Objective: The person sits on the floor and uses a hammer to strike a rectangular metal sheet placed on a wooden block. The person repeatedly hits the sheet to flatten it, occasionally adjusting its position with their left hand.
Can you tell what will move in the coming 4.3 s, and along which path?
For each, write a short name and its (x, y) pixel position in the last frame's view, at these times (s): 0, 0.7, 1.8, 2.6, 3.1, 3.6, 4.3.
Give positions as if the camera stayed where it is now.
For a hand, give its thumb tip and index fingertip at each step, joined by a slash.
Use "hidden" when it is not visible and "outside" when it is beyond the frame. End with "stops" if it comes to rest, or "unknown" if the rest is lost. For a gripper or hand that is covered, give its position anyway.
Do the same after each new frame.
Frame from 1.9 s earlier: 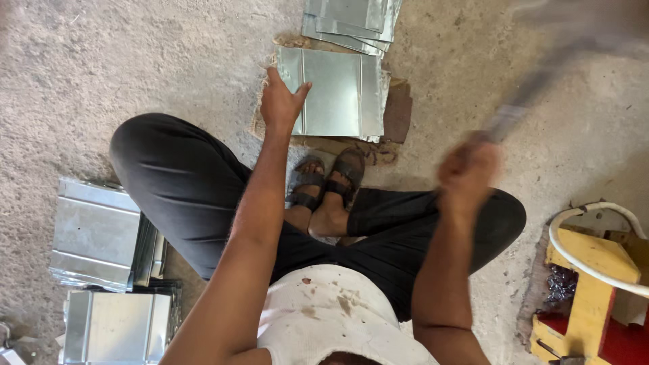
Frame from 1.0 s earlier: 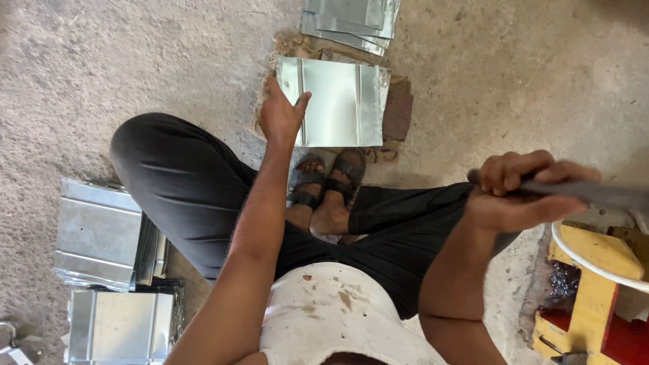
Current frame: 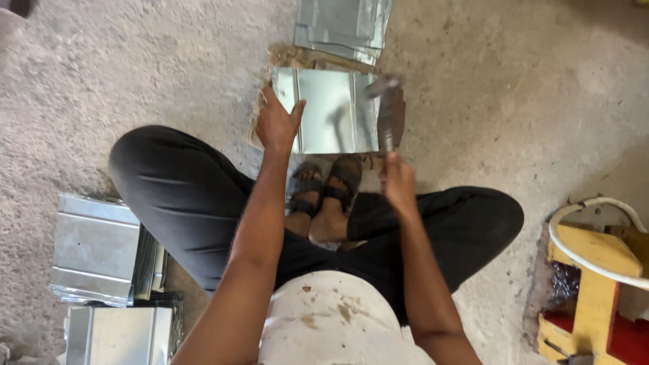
ball-peen hammer: (387, 127) (400, 122) (418, 131) (386, 111) (392, 120) (557, 168) (465, 137)
right hand: (397, 152)/(389, 171) (404, 152)/(392, 167) (401, 158)/(391, 158) (398, 138)/(384, 154) (394, 146)/(390, 145) (478, 160)/(460, 142) (419, 148)/(410, 148)

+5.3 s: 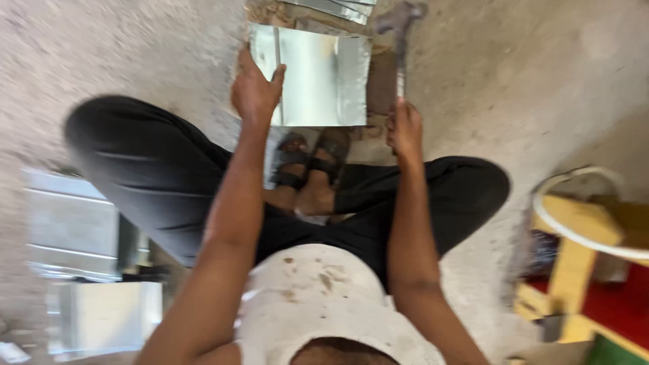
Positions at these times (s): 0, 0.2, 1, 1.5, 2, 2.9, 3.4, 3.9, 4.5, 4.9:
ball-peen hammer: (401, 69) (403, 95) (385, 107) (390, 120) (390, 125) (361, 115) (375, 106) (367, 112) (351, 115) (340, 108)
grooved rectangular metal sheet: (310, 78) (311, 47) (325, 65) (295, 45) (314, 34) (308, 28) (308, 28) (308, 26) (311, 24) (310, 21)
left hand: (284, 69)/(244, 50) (273, 51)/(246, 47) (293, 42)/(276, 32) (284, 63)/(248, 56) (306, 57)/(266, 47) (296, 50)/(264, 46) (292, 48)/(267, 47) (286, 43)/(268, 44) stops
right hand: (400, 100)/(390, 116) (392, 116)/(390, 127) (375, 126)/(374, 137) (380, 140)/(378, 139) (389, 134)/(380, 145) (364, 125)/(358, 136) (372, 126)/(366, 141) (372, 118)/(366, 137) (354, 126)/(349, 138) (349, 120)/(347, 138)

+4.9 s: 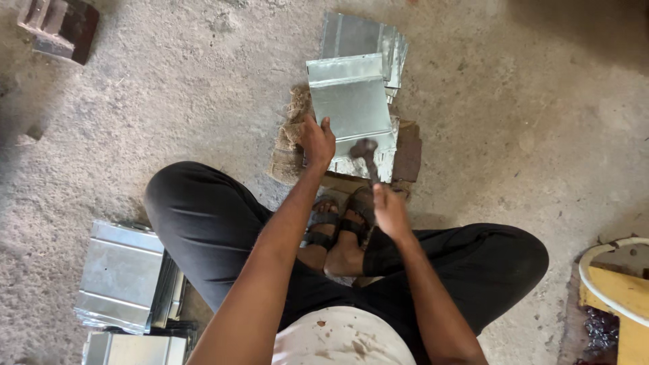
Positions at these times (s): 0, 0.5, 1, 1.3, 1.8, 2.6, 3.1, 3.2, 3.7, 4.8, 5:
ball-peen hammer: (373, 174) (382, 174) (371, 187) (407, 201) (415, 201) (389, 196) outside (585, 326) (601, 228) (437, 159) (607, 256)
grooved rectangular metal sheet: (350, 105) (349, 105) (347, 104) (319, 111) (346, 135) (341, 120) (346, 119) (346, 120) (346, 118) (342, 113) (341, 119)
left hand: (328, 120)/(316, 120) (327, 118)/(315, 117) (322, 120)/(313, 119) (302, 130)/(288, 132) (312, 143)/(298, 140) (318, 123)/(293, 106) (322, 122)/(298, 106) (322, 122)/(298, 106) (321, 120)/(296, 105) (316, 118)/(293, 105) (315, 124)/(291, 112)
right hand: (381, 185)/(378, 201) (379, 192)/(373, 203) (379, 197)/(375, 209) (406, 201)/(399, 209) (406, 198)/(406, 203) (391, 209)/(385, 225) (582, 314)/(554, 286) (469, 241)/(455, 235) (549, 234)/(511, 224) (437, 201)/(427, 211) (576, 261)/(531, 240)

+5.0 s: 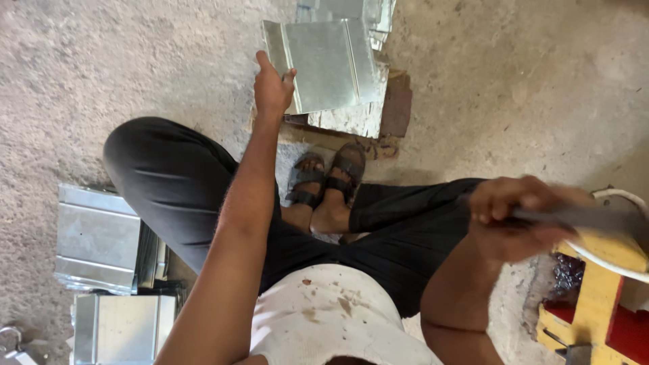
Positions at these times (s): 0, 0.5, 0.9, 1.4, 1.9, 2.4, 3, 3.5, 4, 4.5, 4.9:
ball-peen hammer: (583, 219) (433, 105) (487, 196) (578, 202) (439, 117) (375, 138) (388, 137) (584, 246) (572, 135) (389, 128) (578, 265)
grooved rectangular metal sheet: (320, 66) (317, 65) (321, 68) (327, 72) (324, 74) (326, 77) (330, 78) (326, 88) (326, 88) (328, 93) (328, 87)
left hand: (292, 71)/(263, 55) (288, 70)/(261, 53) (287, 69)/(263, 49) (291, 73)/(268, 54) (290, 75)/(267, 56) (302, 79)/(270, 59) (302, 79)/(270, 60) (298, 89)/(265, 71) (298, 85)/(268, 75) (302, 87)/(269, 69) (302, 84)/(271, 71)
right hand: (553, 223)/(513, 202) (436, 147)/(422, 156) (432, 184)/(432, 168) (531, 205)/(500, 185) (443, 174)/(421, 182) (387, 164)/(377, 175) (395, 167)/(389, 175) (531, 241)/(507, 202) (523, 178)/(489, 167) (400, 162)/(390, 176) (525, 228)/(504, 187)

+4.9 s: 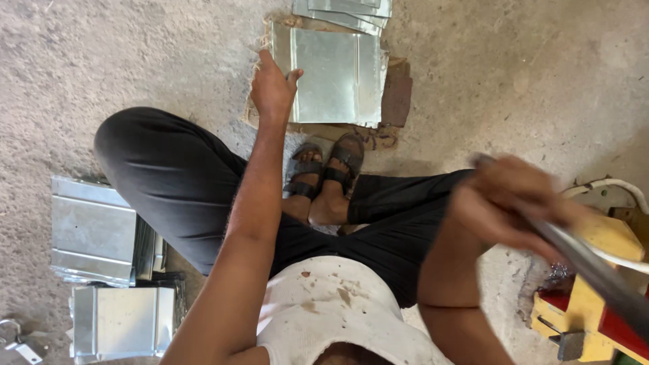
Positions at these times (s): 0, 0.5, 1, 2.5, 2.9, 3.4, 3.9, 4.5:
ball-peen hammer: (578, 259) (597, 140) (398, 97) (551, 102) (372, 112) (562, 196) (601, 143) (524, 84)
grooved rectangular metal sheet: (327, 75) (324, 79) (324, 85) stops
left hand: (300, 72)/(267, 58) (296, 76)/(262, 60) (295, 80)/(261, 60) (297, 89)/(262, 66) (293, 86)/(256, 61) (296, 88)/(259, 64) stops
right hand: (526, 221)/(505, 179) (550, 169)/(509, 158) (412, 136)/(400, 156) (516, 150)/(485, 149) (388, 133)/(382, 147) (502, 173)/(477, 150) (570, 161)/(531, 136) (503, 129)/(469, 137)

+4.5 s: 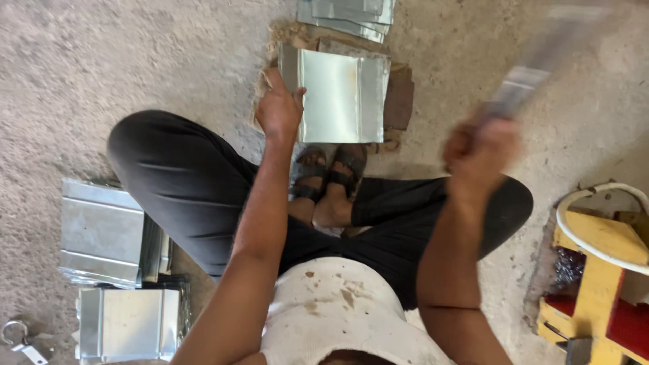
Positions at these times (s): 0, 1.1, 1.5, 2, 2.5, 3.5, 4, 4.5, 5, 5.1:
ball-peen hammer: (519, 86) (383, 104) (583, 162) (576, 88) (405, 88) (403, 130) stops
grooved rectangular metal sheet: (332, 96) (332, 102) (332, 106) (329, 104) (329, 99) (356, 77) (353, 80) (356, 85) (335, 82) (335, 79)
left hand: (304, 92)/(268, 72) (304, 97)/(269, 73) (303, 99)/(269, 75) (300, 98)/(264, 72) (300, 92)/(264, 67) (349, 121)/(341, 91) (325, 62)/(307, 52) (332, 72)/(309, 70) (329, 120)/(319, 125) (334, 117)/(323, 121)
right hand: (501, 129)/(468, 138) (394, 125)/(385, 140) (539, 167)/(514, 137) (532, 135)/(496, 138) (406, 116)/(397, 128) (399, 140)/(389, 151) (394, 136)/(387, 147) stops

